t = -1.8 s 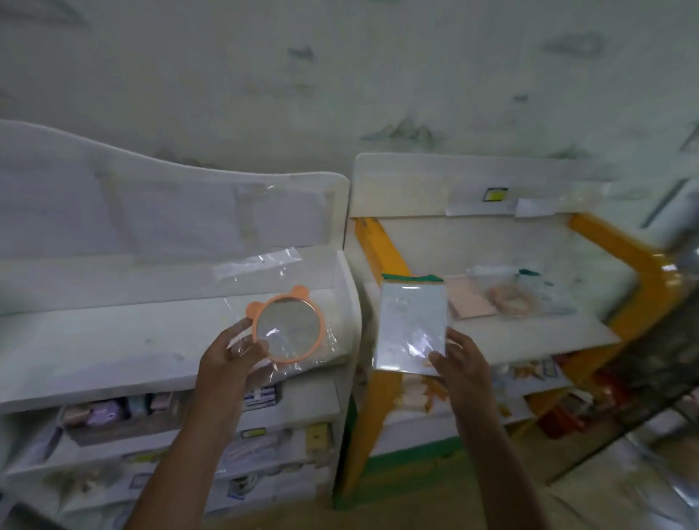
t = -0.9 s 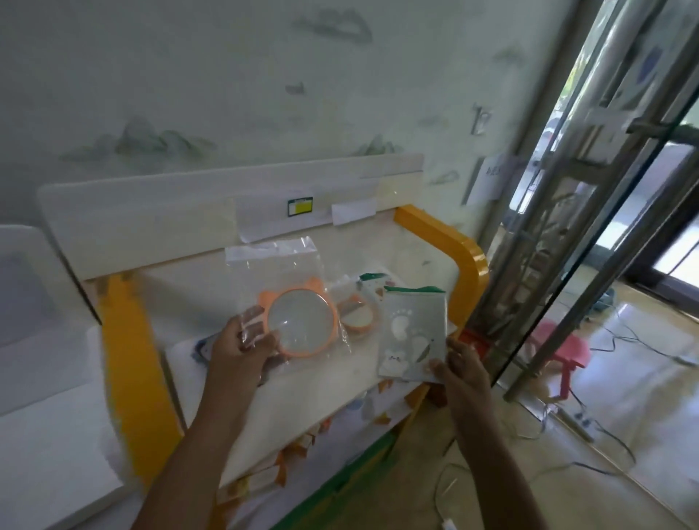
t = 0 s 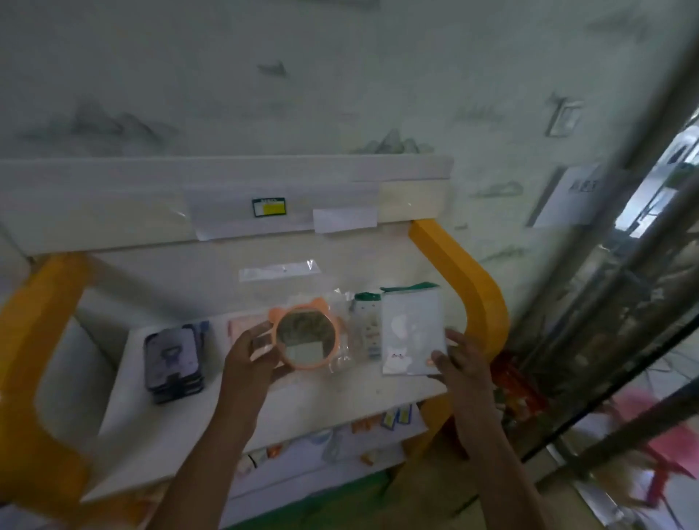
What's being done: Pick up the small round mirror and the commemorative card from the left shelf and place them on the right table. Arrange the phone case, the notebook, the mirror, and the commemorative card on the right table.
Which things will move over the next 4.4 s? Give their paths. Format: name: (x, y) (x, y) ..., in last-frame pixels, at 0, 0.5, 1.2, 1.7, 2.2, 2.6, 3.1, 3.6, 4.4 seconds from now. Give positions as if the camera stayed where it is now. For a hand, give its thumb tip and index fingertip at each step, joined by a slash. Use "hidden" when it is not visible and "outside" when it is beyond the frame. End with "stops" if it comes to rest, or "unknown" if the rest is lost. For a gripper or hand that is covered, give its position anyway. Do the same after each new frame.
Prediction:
round orange bear-ear mirror in clear wrapping: (305, 334) (321, 341) (331, 336) stops
paw-print commemorative card pack with green top: (412, 330) (399, 321) (381, 296) (383, 308) (380, 321) stops
left hand: (282, 344)/(275, 326) (300, 349)/(280, 332) (317, 342)/(312, 333) (315, 322)/(306, 307) (313, 319)/(305, 307) (297, 328)/(286, 315) (250, 381)/(240, 364) (153, 421)/(139, 403) (143, 371)/(132, 359)
right hand: (434, 354)/(441, 335) (420, 335)/(430, 315) (400, 307)/(396, 293) (400, 316)/(397, 303) (397, 329)/(395, 324) (374, 325)/(371, 310) (337, 350)/(339, 329) (254, 375)/(257, 350) (190, 352)/(198, 334)

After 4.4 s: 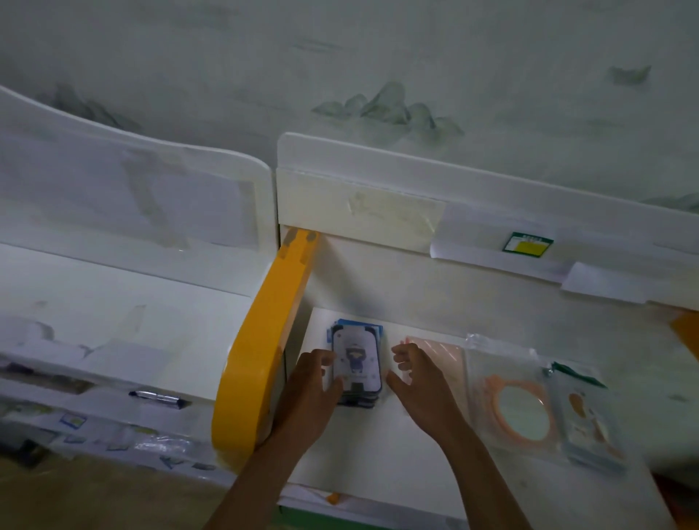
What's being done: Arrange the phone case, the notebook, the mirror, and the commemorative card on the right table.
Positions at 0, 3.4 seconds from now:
stack of purple cartoon phone cases: (356, 362) (368, 355)
right hand: (384, 372)/(393, 353) (392, 374)/(385, 371)

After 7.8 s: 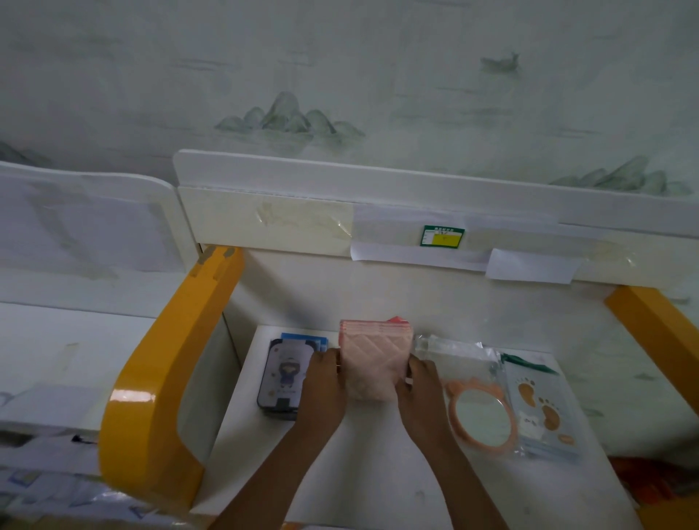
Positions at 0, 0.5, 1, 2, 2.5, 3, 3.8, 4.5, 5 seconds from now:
round orange bear-ear mirror in clear wrapping: (481, 413) (481, 413) (481, 413) (481, 413) (472, 407) (461, 401) (452, 401) (473, 400) (472, 403)
pink quilted notebook stack: (375, 360) (368, 375) (370, 380) (361, 384) stops
right hand: (397, 377)/(395, 360) (392, 388)/(396, 384) (393, 387)/(398, 379) (507, 425)/(512, 414) (475, 416)/(498, 394) (468, 406)/(483, 380) (469, 413)/(480, 400) (486, 414)/(500, 373) (490, 417)/(494, 397)

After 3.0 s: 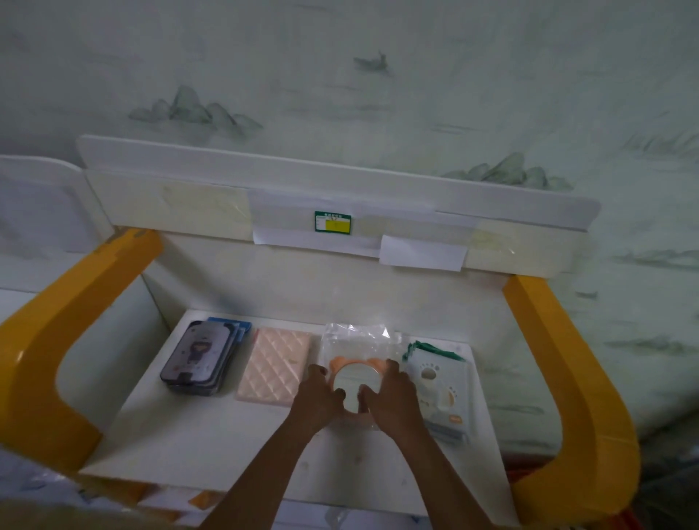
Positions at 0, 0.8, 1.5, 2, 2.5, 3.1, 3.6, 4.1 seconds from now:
left hand: (341, 391)/(325, 371) (335, 398)/(315, 373) (338, 386)/(333, 356) (334, 390)/(341, 354) (335, 387)/(334, 378) (340, 388)/(336, 383) (326, 388)/(332, 382) (332, 394)/(330, 379)
right hand: (362, 385)/(384, 363) (361, 391)/(378, 381) (375, 392)/(389, 354) (376, 395)/(376, 375) (370, 406)/(369, 380) (368, 397)/(374, 375) (366, 395)/(375, 376) (367, 391)/(371, 376)

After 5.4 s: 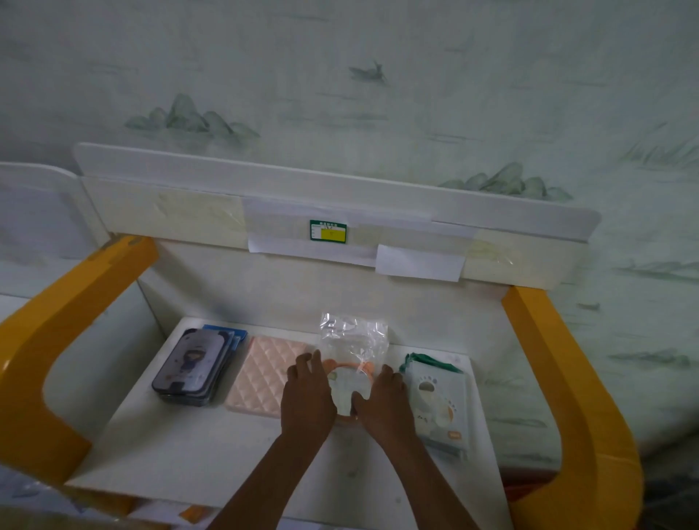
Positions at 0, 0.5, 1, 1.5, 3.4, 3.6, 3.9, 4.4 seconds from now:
paw-print commemorative card pack with green top: (437, 401) (437, 401) (447, 399) (452, 398) (458, 394) (458, 394) (460, 389) (455, 396)
left hand: (330, 399)/(318, 363) (347, 398)/(351, 368) (407, 409)/(407, 390) (409, 413)/(405, 381) (409, 395)/(419, 390) (407, 396)/(410, 377) (408, 401)/(416, 390) (407, 387)/(411, 384)
right hand: (354, 390)/(380, 371) (410, 388)/(425, 370) (442, 414)/(468, 396) (459, 424)/(471, 404) (470, 418)/(468, 409) (471, 420)/(467, 415) (471, 415)/(464, 410) (477, 410)/(469, 405)

